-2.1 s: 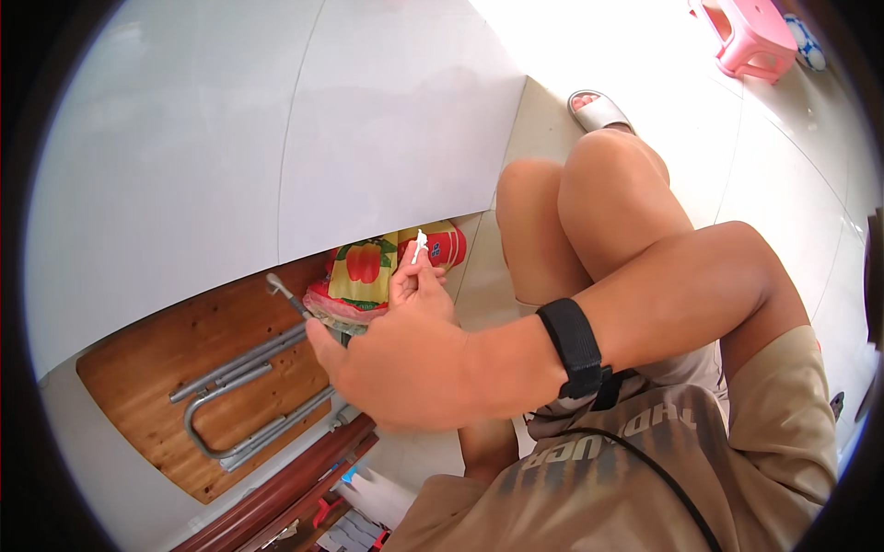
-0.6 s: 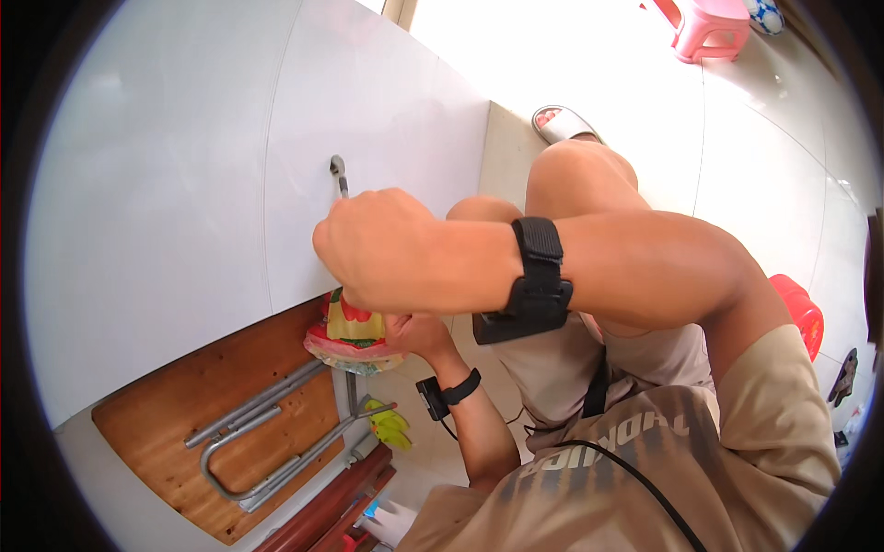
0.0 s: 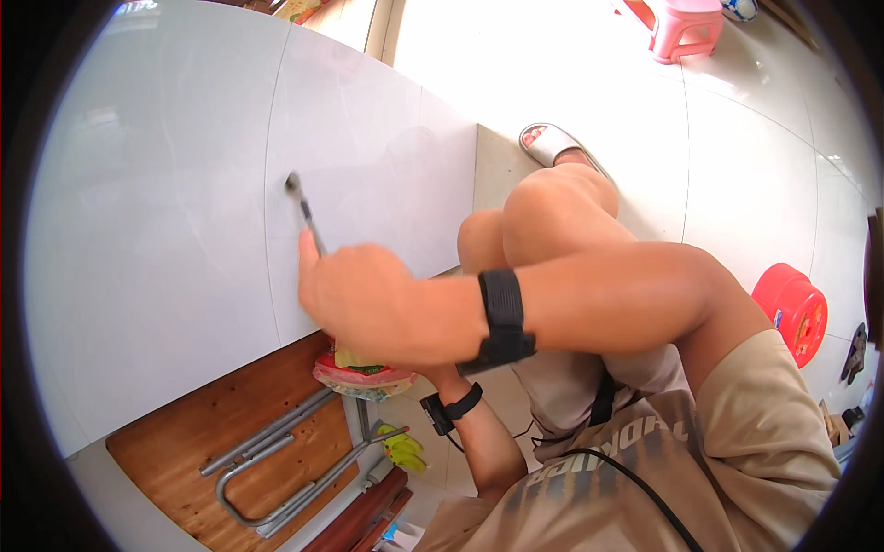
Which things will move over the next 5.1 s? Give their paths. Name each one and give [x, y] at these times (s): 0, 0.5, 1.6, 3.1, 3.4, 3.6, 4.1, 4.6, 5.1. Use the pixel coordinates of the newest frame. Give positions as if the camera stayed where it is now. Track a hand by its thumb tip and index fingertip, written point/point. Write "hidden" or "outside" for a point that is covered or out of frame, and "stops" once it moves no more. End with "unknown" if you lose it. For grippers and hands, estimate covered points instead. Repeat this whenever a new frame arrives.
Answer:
gray toothbrush: [314, 232] [315, 134] [320, 89] [302, 237] [313, 303] [303, 266] [309, 275] [328, 341] [304, 253]
small white tissue: hidden [400, 300] [404, 309] hidden [409, 300] [383, 301] [294, 305] [454, 307] [441, 305]
left hand: [404, 312]/[400, 313] [402, 310]/[404, 322] [405, 312]/[407, 323] [408, 318]/[403, 315] [423, 326]/[419, 327] [402, 320]/[399, 326] [297, 301]/[305, 320] [456, 320]/[451, 315] [413, 320]/[406, 316]
right hand: [356, 308]/[312, 239] [351, 213]/[335, 141] [331, 101]/[344, 111] [357, 308]/[313, 250] [364, 359]/[325, 303] [352, 346]/[318, 286] [353, 348]/[322, 292] [401, 395]/[345, 354] [366, 341]/[325, 284]

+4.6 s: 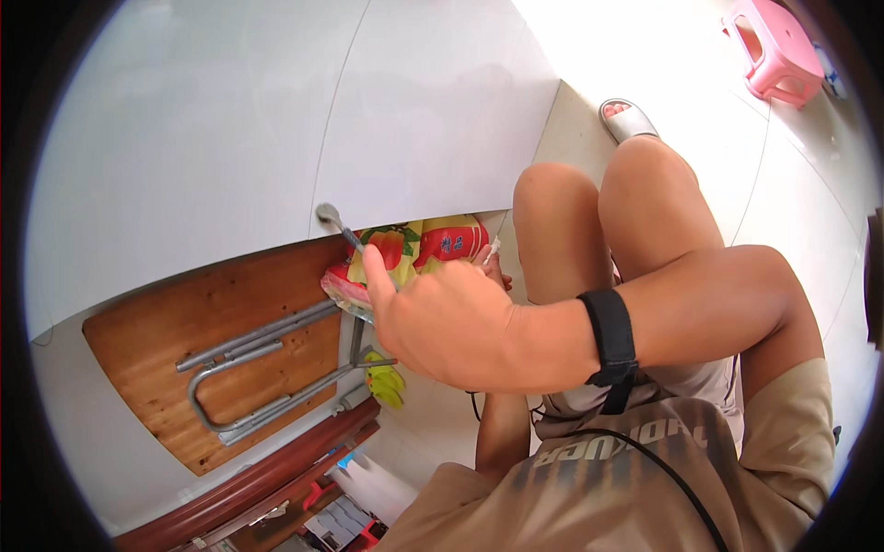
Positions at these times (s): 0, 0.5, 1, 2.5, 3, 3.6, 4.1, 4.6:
gray toothbrush: [360, 248] [361, 143] [364, 210] [396, 126] [393, 158] [377, 217] [395, 176] [410, 159]
small white tissue: [493, 250] [481, 244] [468, 238] hidden hidden [454, 235] hidden hidden
left hand: [491, 264]/[487, 257] [448, 251]/[441, 246] [466, 267]/[460, 261] [455, 242]/[450, 239] [457, 251]/[454, 248] [460, 262]/[456, 260] [449, 248]/[446, 248] [429, 239]/[425, 240]
right hand: [426, 328]/[376, 268] [404, 259]/[375, 183] [426, 294]/[383, 230] [414, 233]/[396, 162] [410, 259]/[386, 205] [422, 282]/[400, 247] [412, 276]/[390, 219] [399, 240]/[396, 183]

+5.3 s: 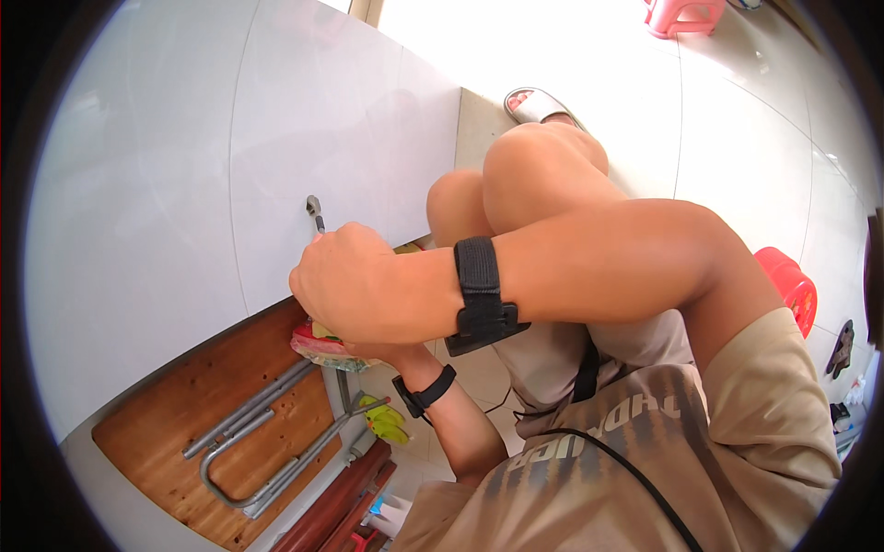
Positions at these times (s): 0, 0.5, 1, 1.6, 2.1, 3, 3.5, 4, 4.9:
gray toothbrush: [320, 229] [321, 244] [331, 224] [323, 233] [294, 241] [288, 281] [294, 280] [302, 318] [265, 294]
left hand: [369, 290]/[363, 289] [370, 292]/[363, 288] [370, 293]/[361, 287] [381, 292]/[373, 286] [383, 296]/[371, 290] [386, 303]/[374, 299] [379, 301]/[369, 297] stops
right hand: [338, 311]/[318, 280] [344, 307]/[341, 302] [336, 296]/[344, 298] [344, 305]/[343, 305] [336, 319]/[341, 312] [342, 333]/[349, 332] [344, 339]/[355, 335] [373, 353]/[374, 352] [341, 321]/[343, 310]

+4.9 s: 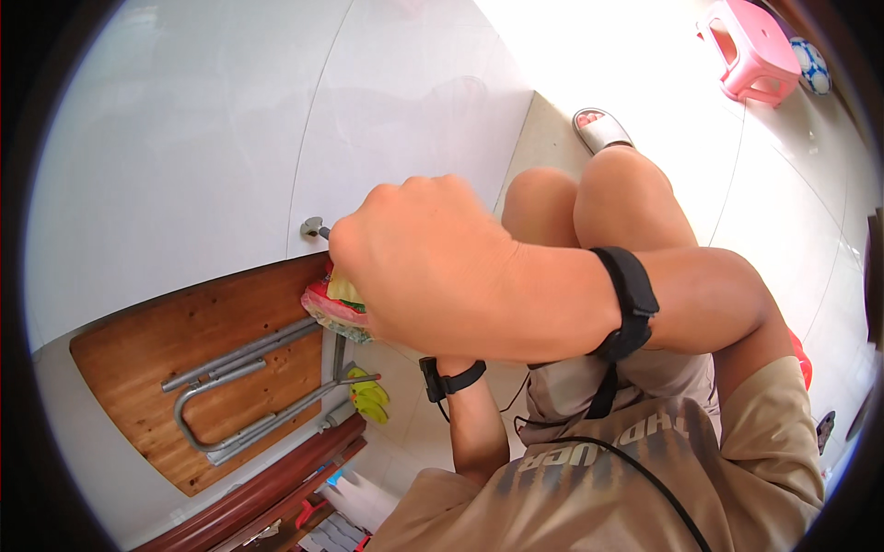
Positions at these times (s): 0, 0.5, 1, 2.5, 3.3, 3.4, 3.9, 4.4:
gray toothbrush: [327, 233] [340, 219] [358, 162] [384, 82] [412, 3] [433, 14] outside hidden
small white tissue: hidden hidden [347, 228] [427, 247] [426, 251] [427, 251] [434, 243] [426, 233]
left hand: [420, 275]/[410, 270] [401, 268]/[395, 268] [355, 242]/[355, 260] [427, 256]/[429, 268] [426, 259]/[427, 272] [427, 259]/[428, 272] [433, 249]/[435, 262] [427, 238]/[427, 254]
right hand: [406, 284]/[412, 274] [393, 226]/[401, 220] [399, 172]/[412, 170] [421, 80]/[430, 80] [434, 12]/[450, 32] [449, 7]/[456, 25] outside [468, 67]/[473, 67]

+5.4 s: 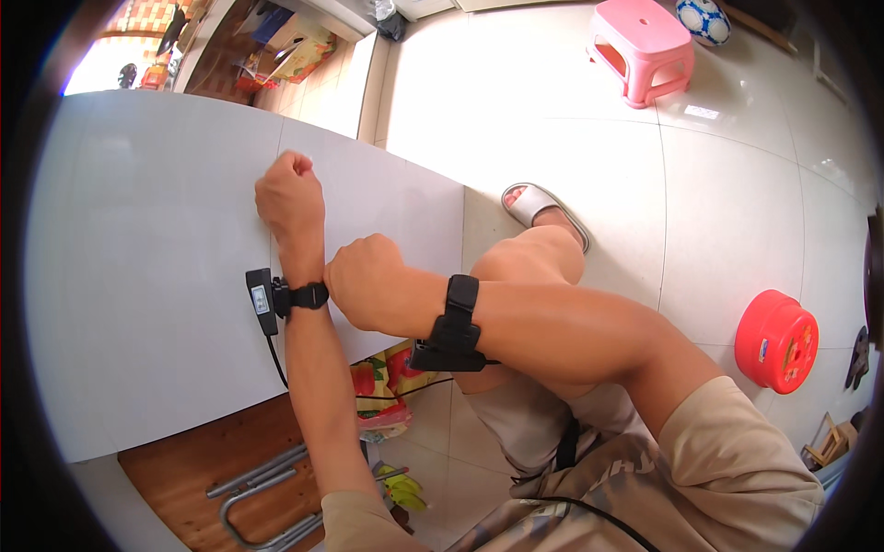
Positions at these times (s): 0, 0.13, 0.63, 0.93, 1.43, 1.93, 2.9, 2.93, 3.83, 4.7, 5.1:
gray toothbrush: hidden hidden hidden [340, 305] [334, 354] [439, 365] [539, 244] [543, 242] [409, 311] [368, 325] [367, 337]
small white tissue: [321, 207] [312, 185] [378, 361] [448, 397] [403, 399] [455, 416] [417, 281] [419, 280] [340, 340] [318, 344] [312, 347]
left hand: [300, 162]/[300, 160] [310, 194]/[310, 198] [380, 370]/[383, 373] [446, 402]/[448, 408] [406, 406]/[406, 416] [456, 419]/[456, 432] [416, 286]/[417, 296] [417, 286]/[418, 295] [348, 342]/[336, 339] [327, 347]/[327, 352] [322, 355]/[323, 360]
right hand: [366, 297]/[360, 293] [365, 300]/[359, 293] [366, 293]/[364, 292] [359, 299]/[362, 292] [345, 353]/[341, 342] [489, 393]/[467, 366] [590, 284]/[554, 252] [593, 279]/[556, 250] [433, 315]/[425, 324] [386, 332]/[379, 336] [381, 344]/[376, 343]

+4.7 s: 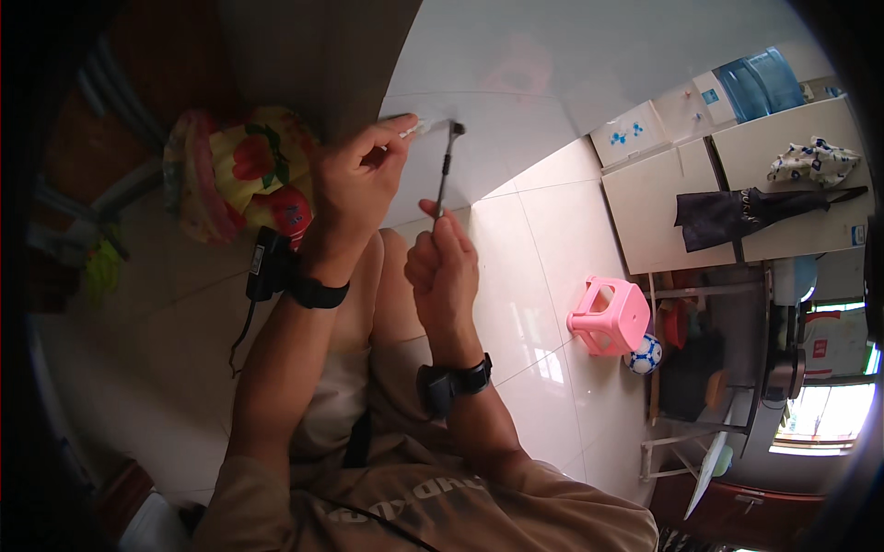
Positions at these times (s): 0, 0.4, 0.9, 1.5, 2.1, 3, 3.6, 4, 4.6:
gray toothbrush: [442, 190] [429, 192] [412, 202] [415, 182] [436, 183] [496, 166] [480, 175] [510, 168] [515, 175]
small white tissue: [414, 128] [417, 122] [411, 122] [387, 109] [414, 121] [427, 140] [429, 150] [425, 157] [427, 161]
left hand: [407, 140]/[406, 142] [400, 135]/[398, 138] [399, 134]/[398, 137] [376, 126]/[368, 139] [399, 136]/[394, 147] [418, 145]/[415, 151] [415, 152]/[409, 160] [414, 158]/[408, 164] [416, 162]/[410, 165]
right hand: [446, 217]/[424, 203] [434, 215]/[414, 201] [422, 230]/[400, 219] [420, 211]/[402, 196] [436, 208]/[419, 195] [491, 192]/[471, 181] [484, 199]/[465, 186] [508, 190]/[488, 179] [513, 193]/[495, 187]

